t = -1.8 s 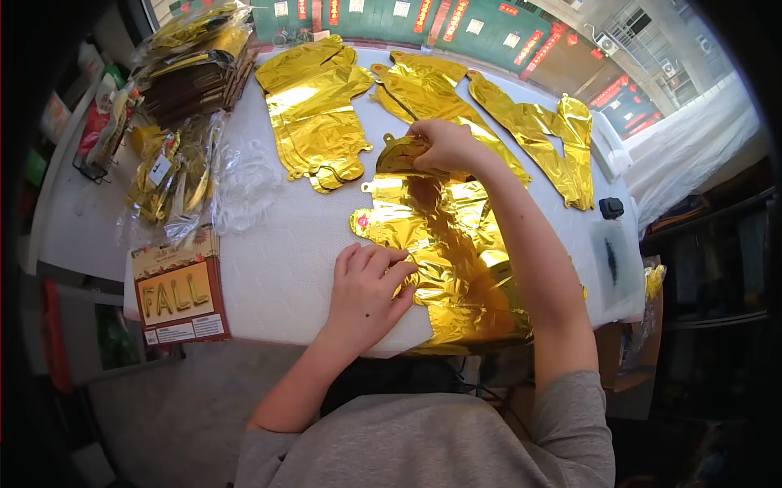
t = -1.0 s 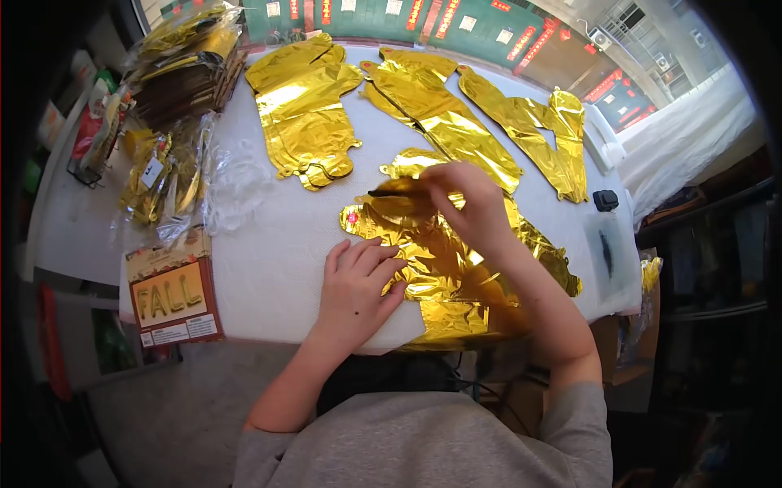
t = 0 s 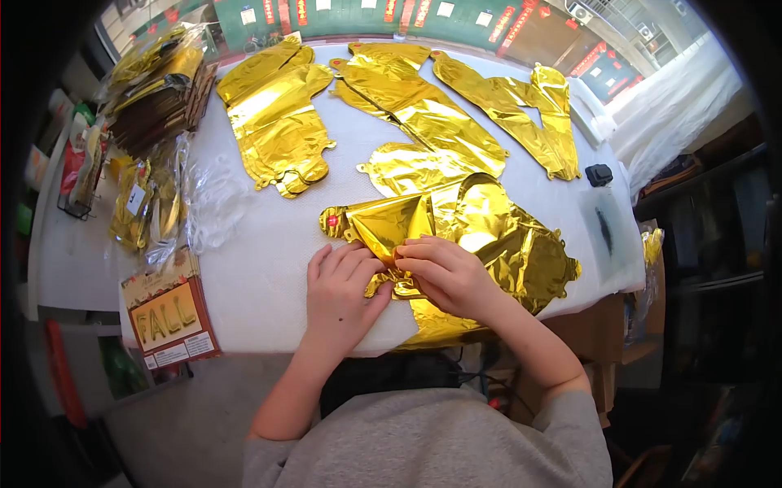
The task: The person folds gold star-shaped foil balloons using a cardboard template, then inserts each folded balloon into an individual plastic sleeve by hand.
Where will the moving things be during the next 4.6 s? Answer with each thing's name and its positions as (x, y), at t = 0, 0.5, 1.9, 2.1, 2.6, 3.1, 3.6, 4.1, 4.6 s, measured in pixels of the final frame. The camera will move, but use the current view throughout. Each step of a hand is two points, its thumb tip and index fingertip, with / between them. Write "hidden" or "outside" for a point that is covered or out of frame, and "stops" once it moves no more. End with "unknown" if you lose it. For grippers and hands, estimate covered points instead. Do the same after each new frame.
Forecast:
layered gold foil letter balloons: (455, 242) (459, 241) (460, 251) (460, 251) (461, 251) (466, 260) (468, 265) (467, 263) (458, 261)
left hand: (387, 284)/(380, 267) (384, 285)/(373, 253) (365, 288)/(375, 263) (385, 264)/(386, 221) (401, 275)/(386, 224) (399, 277)/(388, 224) (390, 280)/(383, 226) (394, 281)/(383, 228) (394, 282)/(403, 238)
right hand: (415, 274)/(402, 262) (414, 280)/(401, 268) (419, 299)/(408, 285) (420, 300)/(407, 285) (442, 281)/(422, 257) (439, 254)/(446, 207) (581, 263)/(575, 247) (567, 238)/(558, 227) (489, 221)/(495, 184)

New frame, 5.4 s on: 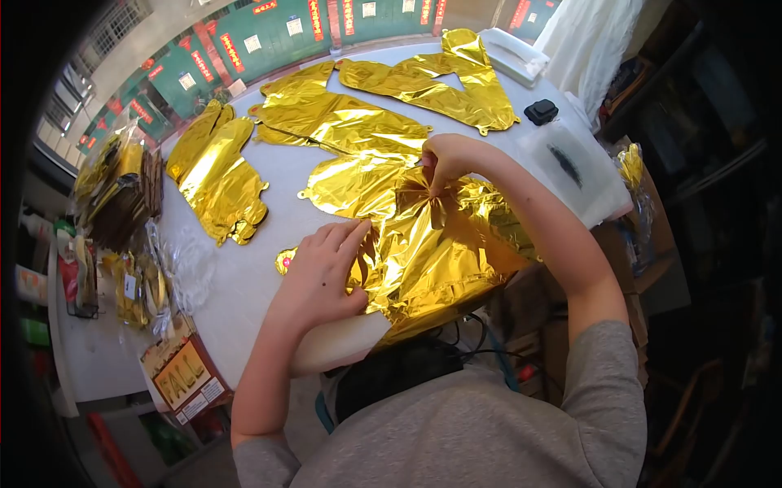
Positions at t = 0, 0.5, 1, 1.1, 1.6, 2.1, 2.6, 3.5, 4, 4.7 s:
layered gold foil letter balloons: (411, 246) (411, 246) (410, 261) (410, 261) (415, 262) (404, 267) (402, 267) (403, 266) (403, 266) (412, 266)
left hand: (358, 288)/(364, 231) (369, 274)/(366, 228) (369, 274)/(364, 228) (368, 273)/(363, 231) (351, 278)/(360, 243) (344, 271)/(321, 206) (343, 269)/(309, 205) (310, 255)/(321, 216) (340, 268)/(338, 236) (401, 289)/(384, 234)
right hand: (434, 201)/(431, 170) (437, 191)/(439, 169) (441, 220)/(442, 216) (440, 231)/(442, 227) (436, 239)/(429, 231) (426, 260)/(413, 255) (425, 255)/(415, 246) (429, 253)/(391, 242) (461, 227)/(450, 224) (468, 225)/(461, 230)

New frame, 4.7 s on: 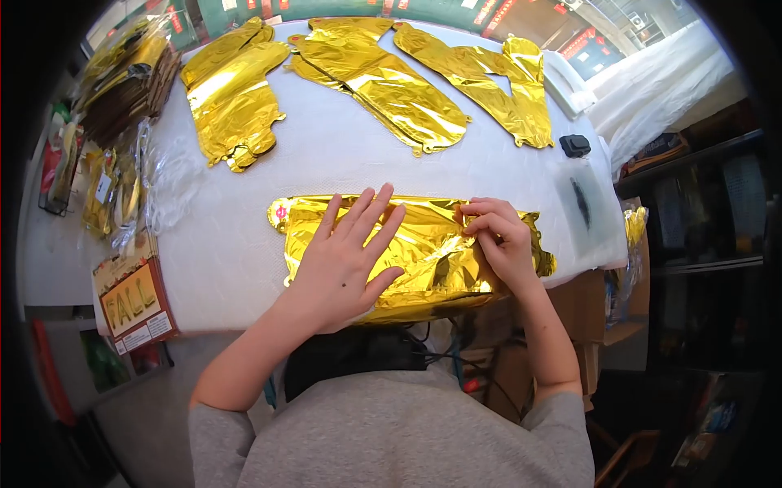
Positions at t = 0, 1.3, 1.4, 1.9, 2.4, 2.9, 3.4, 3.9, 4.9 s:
right hand: (480, 227)/(472, 230) (504, 213)/(504, 208) (504, 214)/(503, 207) (413, 260)/(426, 201) (478, 220)/(499, 178) (488, 310)/(479, 310) (474, 314)/(456, 307) (494, 286)/(475, 270) (446, 300)/(443, 295)

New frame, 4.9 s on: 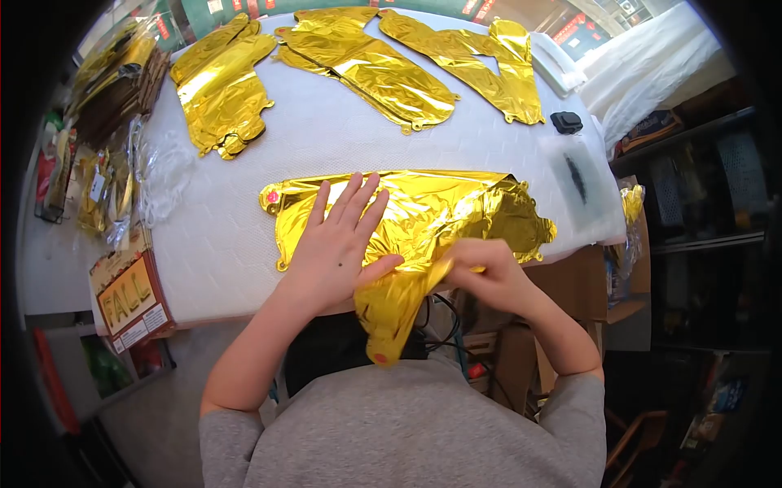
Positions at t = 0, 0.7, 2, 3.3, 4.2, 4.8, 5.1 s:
left hand: (394, 255)/(382, 191) (383, 244)/(392, 199) (384, 254)/(387, 202) (413, 263)/(410, 199) (401, 244)/(392, 184) (399, 238)/(387, 177) (395, 249)/(380, 181)
right hand: (442, 274)/(439, 271) (432, 229)/(436, 223) (490, 262)/(490, 230) (526, 246)/(529, 227) (487, 221)/(489, 199) (405, 227)/(401, 179) (404, 232)/(402, 180)

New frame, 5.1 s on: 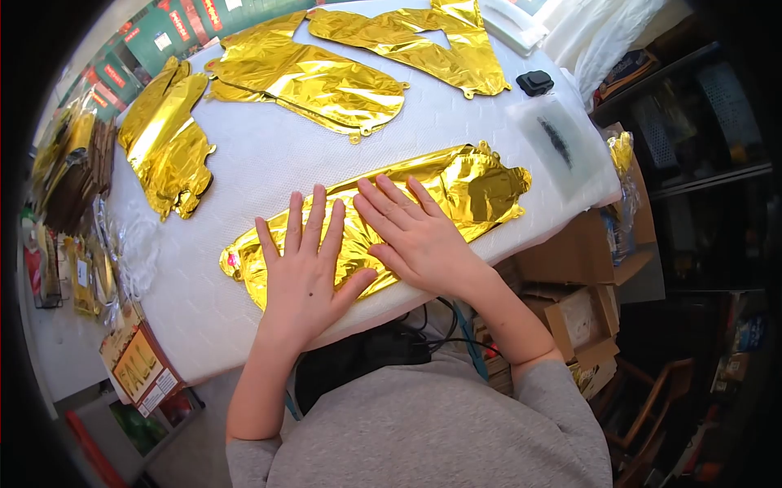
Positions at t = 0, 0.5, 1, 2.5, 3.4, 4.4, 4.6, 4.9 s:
layered gold foil letter balloons: (379, 227) (375, 227) (379, 229) (380, 230) (379, 226) (382, 226) (376, 231) (349, 241)
right hand: (373, 250)/(358, 198) (408, 256)/(421, 193) (384, 279)/(384, 227) (341, 241)/(348, 187) (345, 231)/(348, 187) (358, 236)/(364, 182) (415, 210)/(423, 162) (408, 210)/(410, 164)

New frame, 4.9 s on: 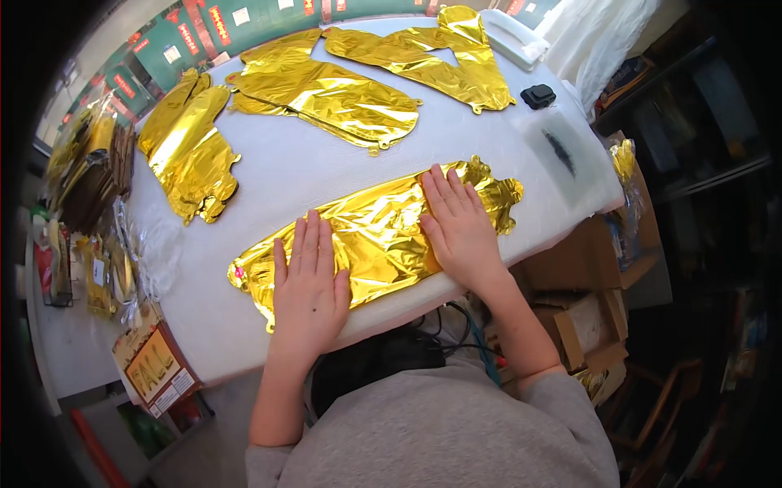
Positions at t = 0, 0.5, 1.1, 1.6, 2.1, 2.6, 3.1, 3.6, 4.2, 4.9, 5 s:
layered gold foil letter balloons: (379, 239) (280, 275) (254, 310) (254, 310) (254, 310) (261, 287) (259, 278) (306, 266) (319, 262) stops
FALL printed cardboard card with gray back: (154, 366) (154, 366) (154, 366) (151, 392) (215, 327) (344, 256) (330, 261) (376, 246) (383, 244) stops
left hand: (340, 271)/(320, 220) (244, 273)/(238, 234) (186, 402)/(168, 380) (180, 434)/(170, 429) (173, 420)/(151, 405) (277, 305)/(257, 265) (280, 305)/(259, 264) (280, 305)/(258, 264) (224, 310)/(192, 293) (227, 305)/(198, 292) (224, 298)/(189, 283)
right hand: (425, 218)/(426, 175) (380, 230)/(381, 185) (389, 224)/(388, 176) outside (310, 352)/(302, 274) (403, 262)/(400, 228) (311, 287)/(292, 248) (361, 264)/(342, 228) stops

